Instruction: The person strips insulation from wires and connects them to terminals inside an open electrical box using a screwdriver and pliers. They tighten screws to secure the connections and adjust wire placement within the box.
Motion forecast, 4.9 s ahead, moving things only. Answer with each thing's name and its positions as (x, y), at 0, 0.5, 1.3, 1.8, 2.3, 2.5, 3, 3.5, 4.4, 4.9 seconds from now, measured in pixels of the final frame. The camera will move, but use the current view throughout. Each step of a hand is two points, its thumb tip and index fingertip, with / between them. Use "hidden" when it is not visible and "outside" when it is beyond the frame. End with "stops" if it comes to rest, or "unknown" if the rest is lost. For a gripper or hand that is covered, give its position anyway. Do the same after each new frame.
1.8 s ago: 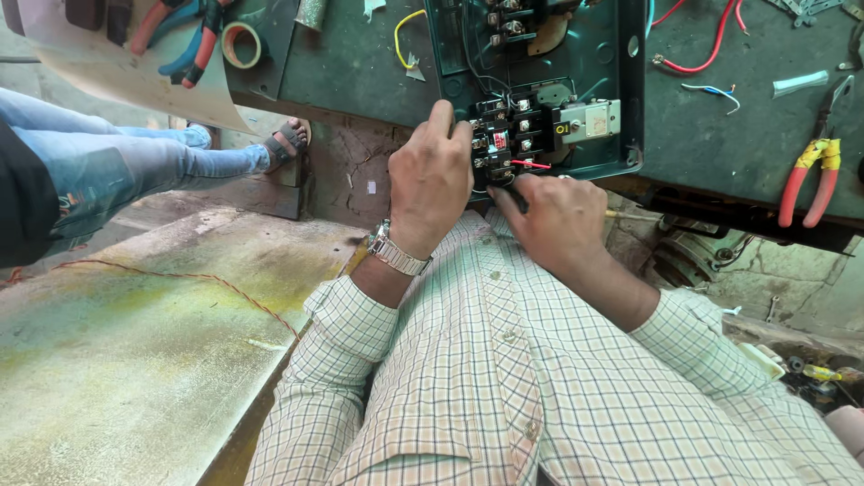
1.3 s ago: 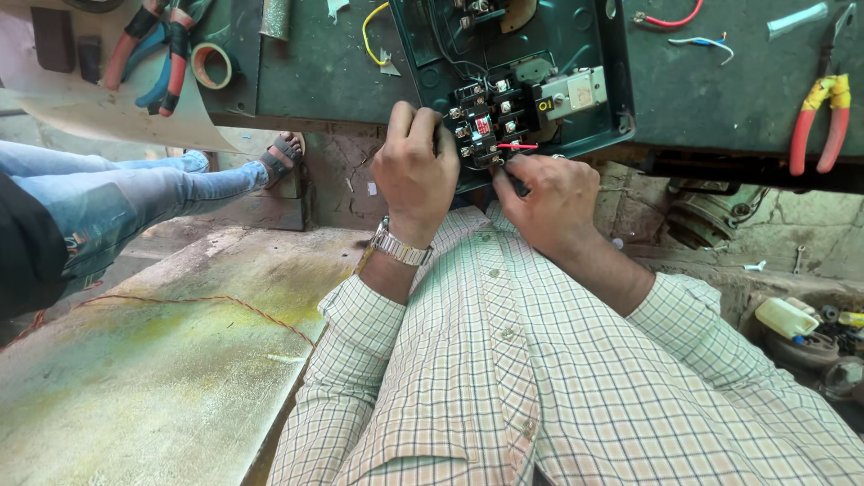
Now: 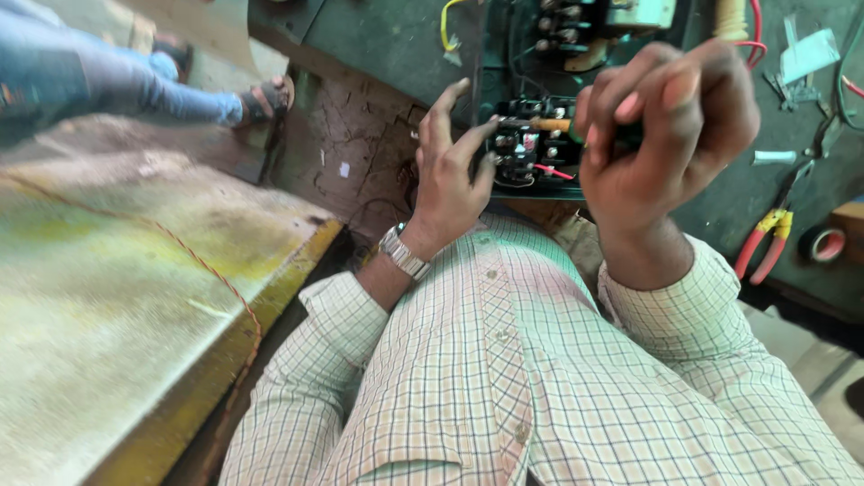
green-handled screwdriver: (574, 127) (542, 119) (534, 104) (540, 123) (566, 116) (643, 121) (781, 289) (725, 220) (649, 215) (630, 242)
short red wire: (553, 171) (553, 171) (553, 171) (553, 171) (553, 171) (553, 171) (553, 171) (553, 171) (553, 171) (573, 186)
left hand: (489, 158)/(496, 124) (496, 144)/(490, 129) (493, 147)/(494, 116) (490, 146)/(498, 118) (488, 148)/(493, 120) (484, 154)/(492, 119) (495, 161)/(479, 96) (572, 201)/(569, 155) (558, 189)/(559, 153) (580, 200)/(577, 182)
right hand: (690, 87)/(653, 107) (639, 56)/(613, 77) (615, 97)/(580, 64) (544, 142)/(543, 92) (580, 111)/(595, 52) (709, 119)/(740, 87) outside/(862, 259) outside/(828, 247) (759, 223)/(704, 214) (661, 253)/(653, 204)

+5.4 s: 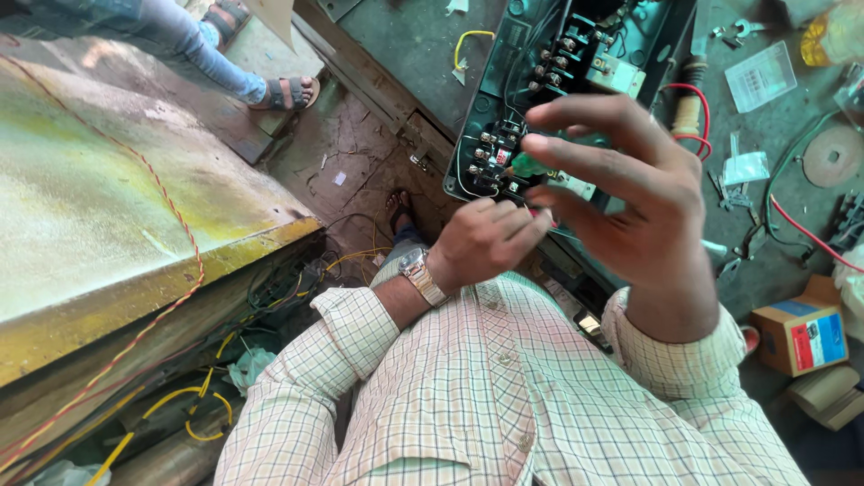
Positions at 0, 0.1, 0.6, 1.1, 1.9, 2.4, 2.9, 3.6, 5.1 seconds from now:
green-handled screwdriver: (529, 163) (532, 160) (671, 238) (732, 272) (686, 278) (630, 312) (637, 316) (729, 238) (748, 239)
red and yellow pliers: (703, 243) (703, 243) (703, 243) (703, 243) (703, 243) (703, 243) (703, 243) (703, 243) (700, 324)
short red wire: (536, 213) (556, 239) (562, 233) (673, 228) (757, 217) stops
short white wire: (660, 199) (660, 199) (660, 199) (660, 199) (643, 237) (631, 263) (628, 279) (658, 232) (719, 282)
left hand: (535, 230)/(545, 211) (540, 242)/(547, 230) (554, 249)/(561, 230) (561, 246)/(569, 224) (652, 257)/(671, 246) (644, 263)/(657, 255) (628, 279)/(639, 270) (645, 237)/(638, 238) (688, 284)/(700, 271)
right hand: (538, 182)/(543, 137) (539, 167)/(549, 125) (679, 237)/(693, 190) (671, 238)/(679, 233) (618, 277)/(614, 271) (583, 276)/(579, 268) (578, 291)/(565, 290) (703, 188)/(760, 158) (618, 314)/(629, 285)

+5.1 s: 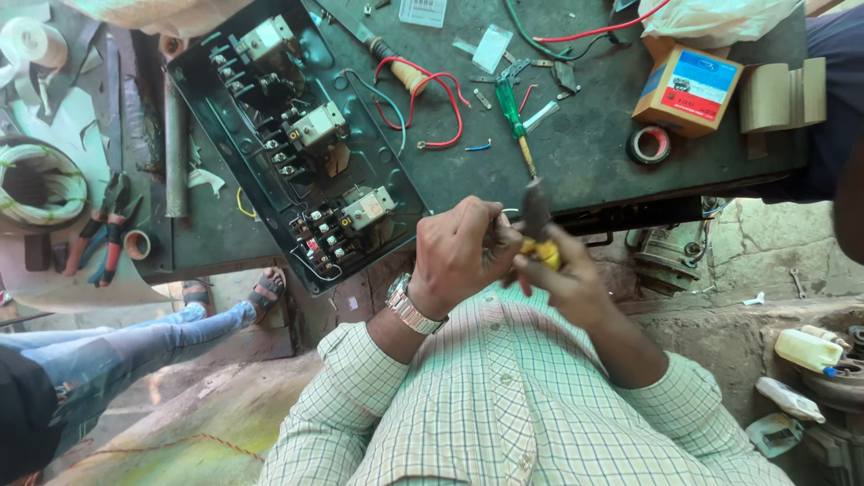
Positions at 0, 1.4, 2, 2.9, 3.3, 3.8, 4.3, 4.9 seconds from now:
red and yellow pliers: (540, 243) (522, 248) (513, 251) (515, 258) (517, 254) (521, 252) (516, 248) (515, 247)
short white wire: (505, 212) (502, 223) (493, 221) (480, 219) (476, 217) hidden hidden hidden
left hand: (507, 221)/(494, 212) (507, 239)/(497, 226) (498, 232)/(490, 212) (488, 245)/(476, 222) (492, 248)/(479, 219) (490, 241)/(480, 215) (494, 251)/(485, 251) (494, 239)/(482, 227)
right hand: (525, 262)/(514, 231) (508, 241)/(506, 204) (508, 259)/(501, 226) (496, 266)/(484, 240) (495, 265)/(486, 222) (499, 263)/(492, 218) (495, 229)/(498, 199) (498, 261)/(492, 212)

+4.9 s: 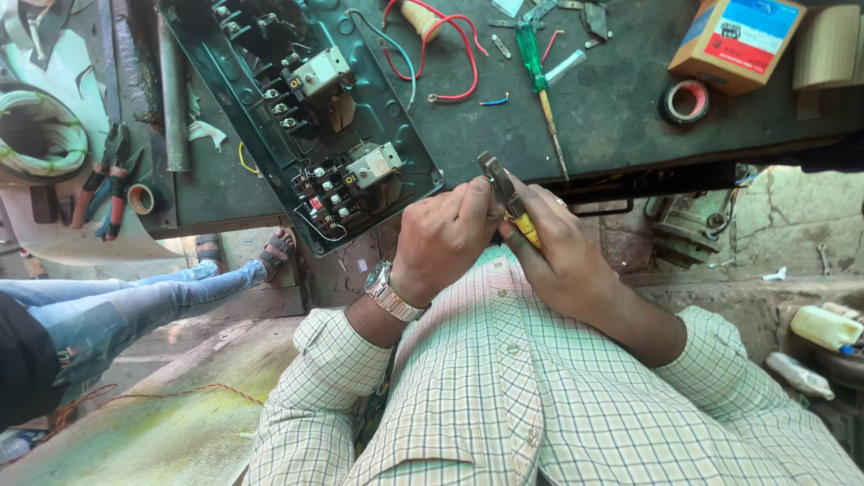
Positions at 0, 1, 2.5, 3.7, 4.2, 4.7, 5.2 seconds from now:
red and yellow pliers: (520, 220) (619, 167) (692, 134) (608, 158) (559, 208) (528, 220) (519, 213)
short white wire: hidden (498, 166) hidden (487, 210) (472, 183) (481, 188) (479, 207)
left hand: (501, 207)/(488, 194) (480, 199)/(479, 189) (484, 235)/(483, 240) (480, 212)/(489, 218) (464, 186)/(472, 181) (465, 182)/(472, 182) (480, 211)/(477, 205)
right hand: (504, 230)/(500, 177) (618, 166)/(603, 159) (651, 119)/(657, 134) (588, 162)/(570, 159) (572, 196)/(543, 187) (540, 223)/(517, 212) (510, 228)/(504, 220)

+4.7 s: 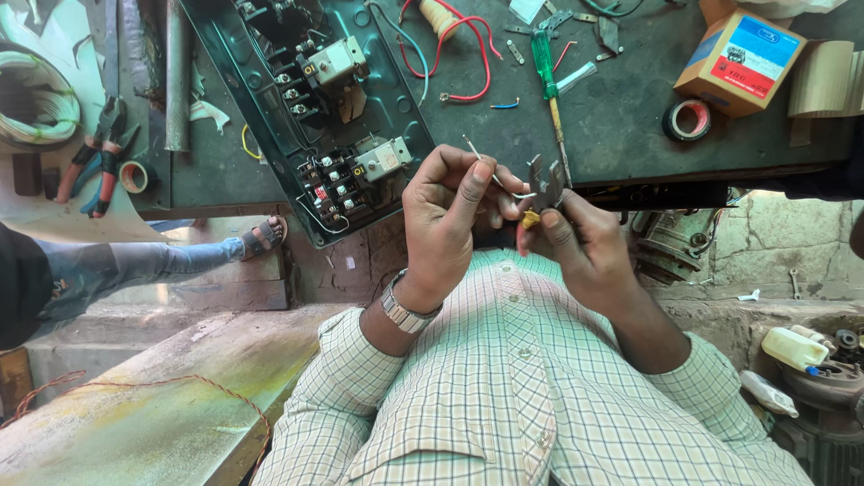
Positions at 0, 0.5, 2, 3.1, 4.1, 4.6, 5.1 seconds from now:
red and yellow pliers: (536, 212) (527, 204) (634, 148) (515, 233) (514, 232) (604, 156) (596, 117)
short white wire: (494, 175) (492, 193) hidden (528, 260) (491, 242) (454, 254) (470, 237)
left hand: (480, 168)/(486, 170) (494, 196)/(491, 191) (470, 283)/(460, 302) (530, 267)/(510, 270) (514, 267)/(494, 278) (430, 264)/(426, 289) (425, 227)/(428, 265)
right hand: (549, 214)/(524, 205) (519, 218)/(512, 212) (597, 125)/(600, 131) (516, 258)/(499, 195) (522, 248)/(516, 203) (594, 156)/(595, 159) (602, 103)/(614, 77)

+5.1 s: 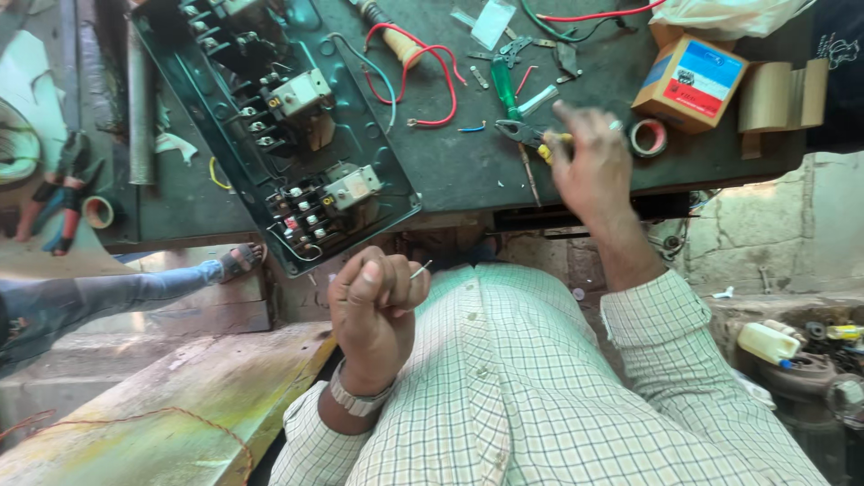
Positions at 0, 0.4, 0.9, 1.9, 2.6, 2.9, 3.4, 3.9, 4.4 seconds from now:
red and yellow pliers: (547, 144) (528, 147) stops
short white wire: (417, 271) (431, 280) (468, 252) (412, 252) (415, 263) (417, 268) (423, 265) (426, 289) (421, 273)
small dark sandpaper scrap: (567, 59) (578, 66) (555, 224) (420, 241) (376, 282) (376, 267) (377, 274) (360, 280) (432, 231)
left hand: (371, 264)/(377, 299) (388, 272)/(392, 308) (424, 242)/(431, 278) (377, 245)/(388, 282) (364, 232)/(367, 276) (395, 275)/(392, 303) (440, 307)/(417, 315) (444, 314)/(418, 327) (408, 273)/(401, 288)
right hand: (552, 131)/(561, 107) (566, 65)/(576, 59) (554, 197)/(548, 182) (476, 223)/(483, 218) (445, 232)/(452, 232) (438, 238)/(453, 229) (453, 265)/(447, 242) (454, 275)/(447, 258) (482, 238)/(483, 214)

